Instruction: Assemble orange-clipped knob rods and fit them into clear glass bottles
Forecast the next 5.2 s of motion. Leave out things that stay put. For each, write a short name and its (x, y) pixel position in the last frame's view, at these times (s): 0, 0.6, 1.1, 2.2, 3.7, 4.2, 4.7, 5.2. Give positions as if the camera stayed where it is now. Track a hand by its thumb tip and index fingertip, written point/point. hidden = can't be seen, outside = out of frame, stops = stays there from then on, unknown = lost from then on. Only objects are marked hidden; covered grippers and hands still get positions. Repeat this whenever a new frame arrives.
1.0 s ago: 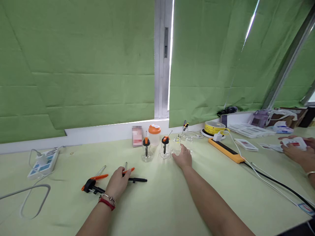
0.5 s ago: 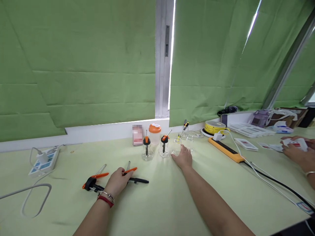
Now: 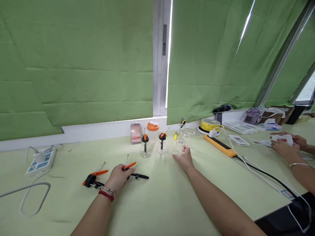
black pump head with orange lever: (129, 173) (130, 171) (132, 171) (142, 177) (142, 176) (141, 175) stops
clear glass bottle: (180, 146) (165, 159) (164, 170) (157, 175) (158, 175) (155, 171) stops
left hand: (136, 167)/(128, 172) (135, 160)/(130, 168) (135, 160)/(131, 169) (145, 165)/(142, 174) (146, 166)/(143, 176) (143, 164)/(141, 174) stops
right hand: (174, 153)/(183, 146) (172, 171)/(169, 155) (171, 178)/(165, 159) (165, 186)/(157, 164) (163, 173)/(159, 163) (166, 166)/(159, 156) (165, 168)/(160, 155) (166, 160)/(159, 158)

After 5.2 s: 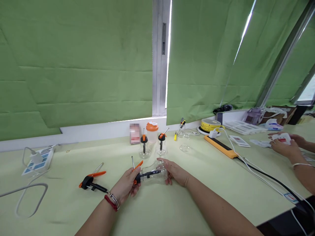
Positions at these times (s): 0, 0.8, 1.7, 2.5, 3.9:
right hand: (165, 162)/(158, 159) (164, 167)/(157, 164) (164, 172)/(159, 158) (163, 173)/(158, 158) (163, 167)/(159, 164)

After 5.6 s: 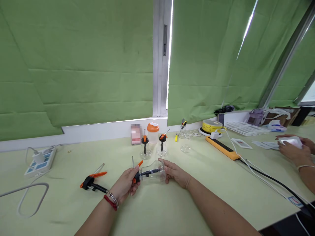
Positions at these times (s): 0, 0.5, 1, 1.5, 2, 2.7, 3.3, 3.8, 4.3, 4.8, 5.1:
right hand: (164, 168)/(158, 159) (163, 173)/(159, 158) (164, 164)/(158, 166) (165, 171)/(160, 159) (165, 172)/(159, 160) (164, 170)/(159, 162) (164, 167)/(158, 168) (164, 175)/(159, 158) (163, 171)/(159, 161) (163, 167)/(160, 167) (164, 170)/(159, 162)

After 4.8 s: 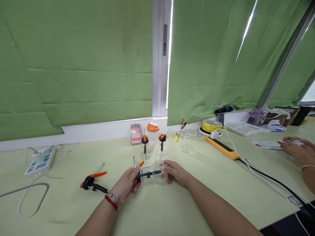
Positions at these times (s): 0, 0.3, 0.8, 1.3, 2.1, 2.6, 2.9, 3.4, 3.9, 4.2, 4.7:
right hand: (163, 167)/(160, 167) (164, 169)/(159, 162) (163, 173)/(159, 162) (164, 170)/(158, 166) (164, 174)/(159, 158) (163, 170)/(158, 165) (163, 167)/(158, 168) (163, 174)/(159, 160) (163, 167)/(159, 169) (163, 167)/(158, 164) (163, 173)/(159, 161)

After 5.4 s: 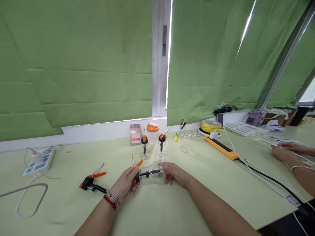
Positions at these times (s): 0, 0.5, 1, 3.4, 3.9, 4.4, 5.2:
right hand: (164, 166)/(157, 165) (162, 169)/(157, 165) (163, 176)/(159, 159) (163, 168)/(161, 170) (163, 167)/(160, 169) (163, 167)/(160, 169) (162, 169)/(158, 160)

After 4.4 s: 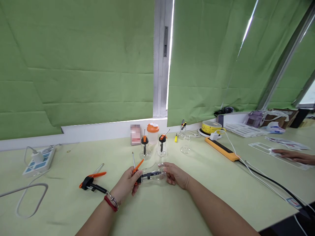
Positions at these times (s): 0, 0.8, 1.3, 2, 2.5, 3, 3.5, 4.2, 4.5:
black pump head with orange lever: (139, 177) (139, 174) (148, 171) (173, 150) (175, 142) (175, 139) stops
clear glass bottle: (155, 174) (154, 173) (158, 172) (173, 158) (174, 151) stops
black pump head with orange lever: (89, 182) (89, 182) (89, 182) (89, 182) (89, 182) (96, 184) (110, 180) (118, 182) (120, 182)
clear glass bottle: (186, 144) (186, 144) (186, 144) (186, 144) (186, 144) (186, 144) (188, 145) (191, 142) (197, 146)
left hand: (143, 169)/(139, 176) (141, 165)/(138, 173) (146, 172)/(146, 171) (122, 162)/(120, 164) (106, 162)/(106, 163) (100, 168)/(97, 170) (115, 167)/(113, 171) (118, 193)/(125, 176) (124, 191)/(126, 176)
right hand: (163, 168)/(160, 169) (162, 170)/(158, 160) (157, 186)/(154, 160) (169, 163)/(175, 154) (170, 156)/(179, 148) (170, 152)/(178, 145) (185, 149)/(195, 145) (185, 147)/(195, 146) (191, 150)/(198, 149)

